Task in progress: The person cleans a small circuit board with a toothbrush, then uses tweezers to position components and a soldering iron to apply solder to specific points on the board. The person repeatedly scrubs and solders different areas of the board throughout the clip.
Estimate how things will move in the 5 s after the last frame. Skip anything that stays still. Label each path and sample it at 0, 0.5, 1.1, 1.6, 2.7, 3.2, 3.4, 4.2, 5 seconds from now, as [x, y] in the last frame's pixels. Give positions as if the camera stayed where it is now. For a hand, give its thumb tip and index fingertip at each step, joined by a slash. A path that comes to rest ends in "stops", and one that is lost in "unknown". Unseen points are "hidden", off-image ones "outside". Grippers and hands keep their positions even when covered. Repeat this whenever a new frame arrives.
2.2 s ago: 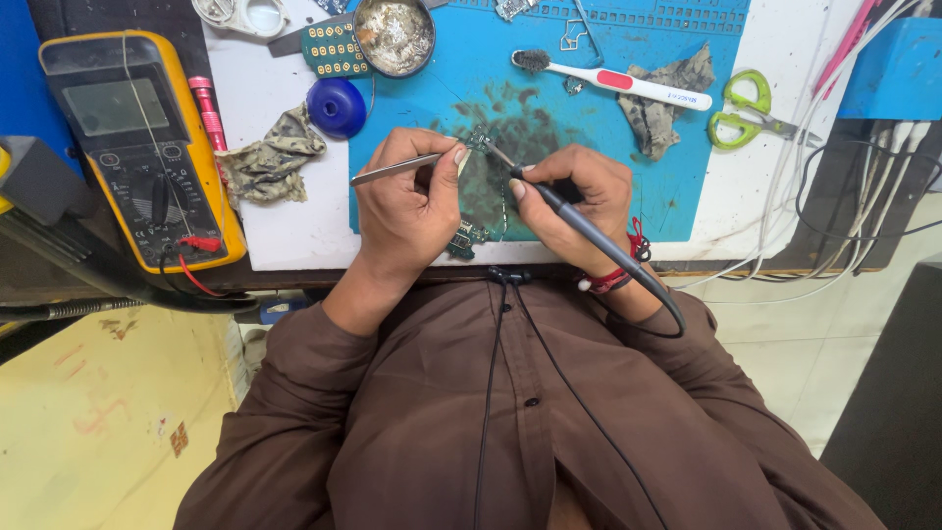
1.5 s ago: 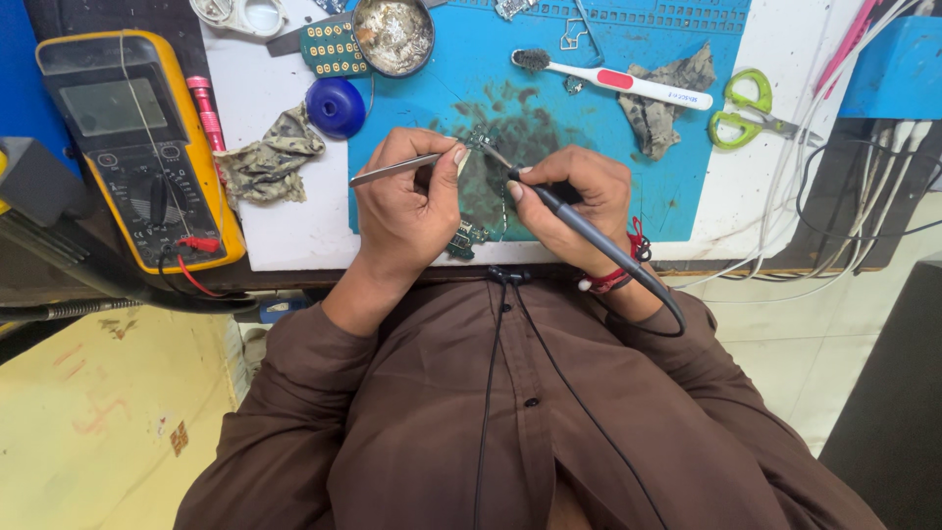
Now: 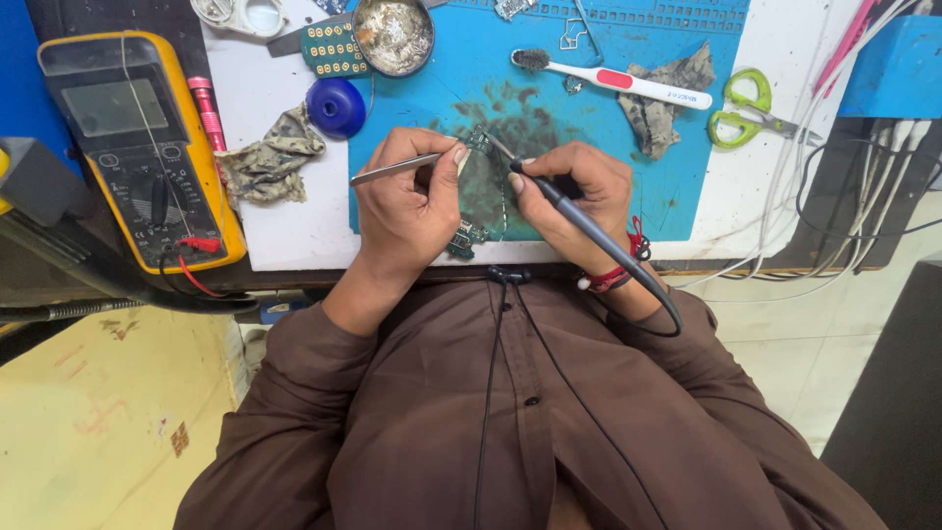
metal tweezers: [403, 166] [404, 166] [404, 166] [402, 165] [401, 165] [401, 167] [401, 166] [401, 166] [363, 230]
grey soldering iron: [574, 215] [574, 218] [576, 217] [574, 218] [574, 218] [575, 219] [576, 219] [576, 218] [508, 221]
small green circuit board: [465, 230] [465, 230] [465, 230] [465, 230] [465, 230] [465, 230] [465, 230] [465, 230] [467, 208]
left hand: [460, 146]/[448, 149] [461, 145]/[449, 150] [460, 145]/[448, 150] [460, 146]/[447, 147] [460, 144]/[448, 149] [459, 144]/[447, 149] [459, 144]/[447, 149] [459, 145]/[447, 150] [394, 211]/[400, 202]
right hand: [520, 179]/[532, 171] [517, 185]/[528, 177] [521, 182]/[535, 178] [519, 186]/[531, 180] [518, 185]/[531, 180] [522, 185]/[534, 182] [520, 186]/[533, 183] [525, 179]/[537, 171] [461, 189]/[476, 146]

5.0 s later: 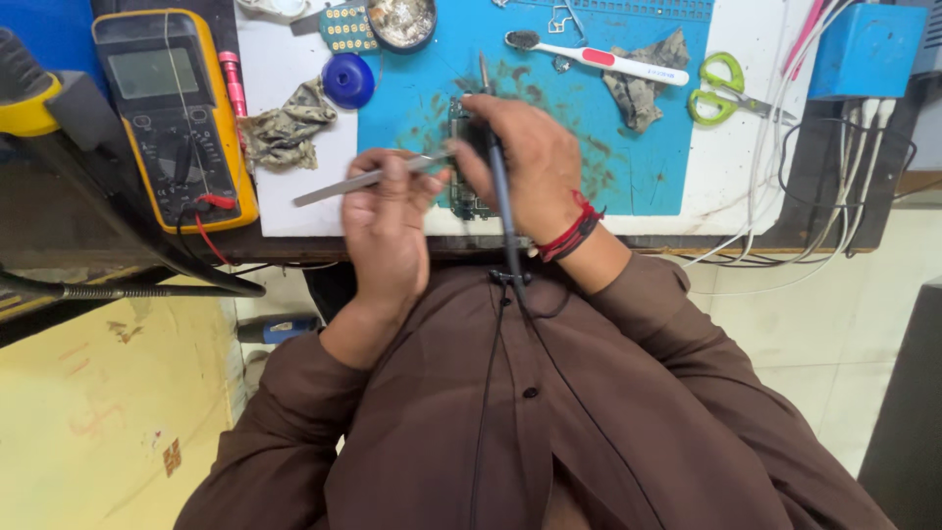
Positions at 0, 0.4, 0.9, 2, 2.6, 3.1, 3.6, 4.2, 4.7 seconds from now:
metal tweezers: [361, 181] [305, 128] [318, 34] [366, 120] [385, 125] stops
grey soldering iron: [499, 174] [480, 176] [490, 170] [556, 172] [536, 167] stops
small green circuit board: [459, 162] [449, 122] [452, 126] [468, 127] stops
left hand: [390, 162]/[396, 157] [367, 94]/[353, 85] [369, 6]/[357, 2] [422, 101]/[413, 99] [436, 100]/[426, 99] stops
right hand: [454, 144]/[466, 97] [459, 150]/[448, 112] [464, 148]/[458, 115] [506, 132]/[517, 120] [489, 139]/[504, 129] stops

